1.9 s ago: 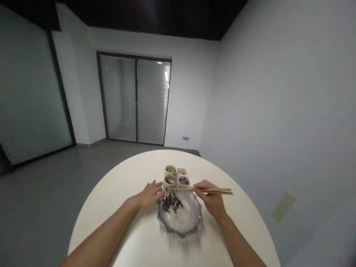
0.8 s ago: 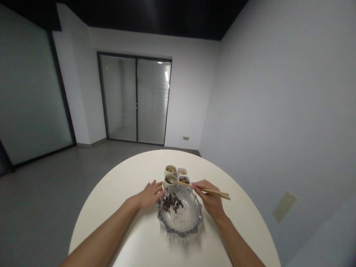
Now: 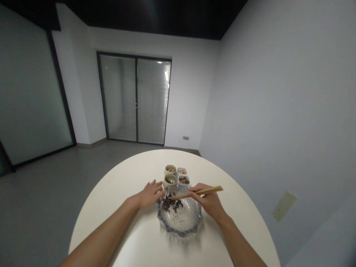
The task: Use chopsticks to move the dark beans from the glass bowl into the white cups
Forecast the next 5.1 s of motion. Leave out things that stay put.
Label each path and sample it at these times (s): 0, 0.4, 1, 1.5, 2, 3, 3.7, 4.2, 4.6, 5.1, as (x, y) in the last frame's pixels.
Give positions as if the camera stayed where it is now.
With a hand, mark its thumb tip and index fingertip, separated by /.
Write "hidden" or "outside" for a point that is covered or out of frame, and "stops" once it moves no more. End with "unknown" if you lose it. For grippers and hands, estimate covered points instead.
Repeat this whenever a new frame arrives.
pair of wooden chopsticks: (196, 194) (194, 194) (197, 192) (203, 189) (200, 189) (196, 193) (193, 195) (200, 189) (194, 194) (194, 194)
right hand: (189, 192)/(189, 192) (187, 193)/(188, 193) (189, 191)/(189, 190) (194, 185)/(193, 185) (192, 185)/(191, 185) (188, 192)/(189, 193) (185, 196)/(185, 195) (192, 188)/(192, 187) (188, 192)/(188, 192) (187, 194)/(187, 193)

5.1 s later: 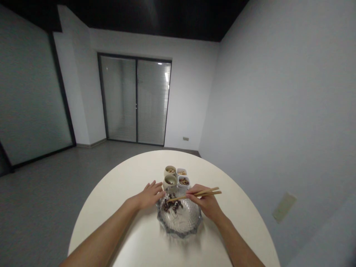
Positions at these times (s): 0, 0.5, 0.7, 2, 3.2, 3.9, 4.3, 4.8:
pair of wooden chopsticks: (194, 195) (199, 192) (202, 190) (203, 194) (194, 195) (206, 187) (209, 184) (199, 192)
right hand: (187, 195)/(187, 194) (192, 190)/(191, 189) (193, 186)/(192, 186) (197, 189)/(198, 192) (188, 194)/(187, 194) (198, 185)/(197, 184) (202, 180)/(202, 179) (193, 189)/(193, 191)

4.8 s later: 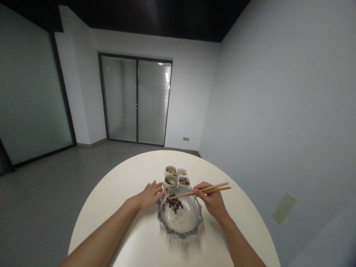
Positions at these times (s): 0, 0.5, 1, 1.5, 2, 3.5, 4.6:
pair of wooden chopsticks: (200, 192) (193, 196) (193, 197) (203, 191) (199, 196) (207, 190) (213, 185)
right hand: (194, 189)/(194, 190) (186, 195)/(187, 195) (186, 195)/(186, 194) (197, 187)/(197, 187) (192, 195)/(192, 195) (199, 188)/(198, 188) (206, 181)/(206, 180)

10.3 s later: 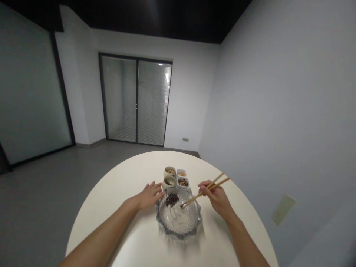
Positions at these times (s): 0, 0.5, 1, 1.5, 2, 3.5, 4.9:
pair of wooden chopsticks: (205, 192) (204, 192) (204, 191) (204, 189) (203, 188) (199, 192) (196, 194)
right hand: (201, 185)/(198, 187) (199, 187)/(197, 187) (199, 187)/(196, 186) (200, 185)/(198, 186) (197, 184)/(194, 181) (194, 190)/(192, 189) (188, 195)/(187, 192)

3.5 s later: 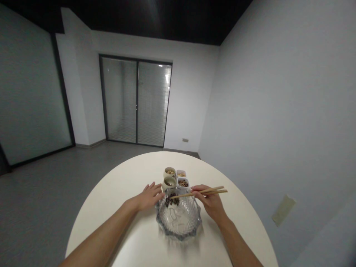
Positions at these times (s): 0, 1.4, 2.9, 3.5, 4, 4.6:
right hand: (193, 191)/(191, 191) (186, 197)/(186, 194) (193, 188)/(192, 188) stops

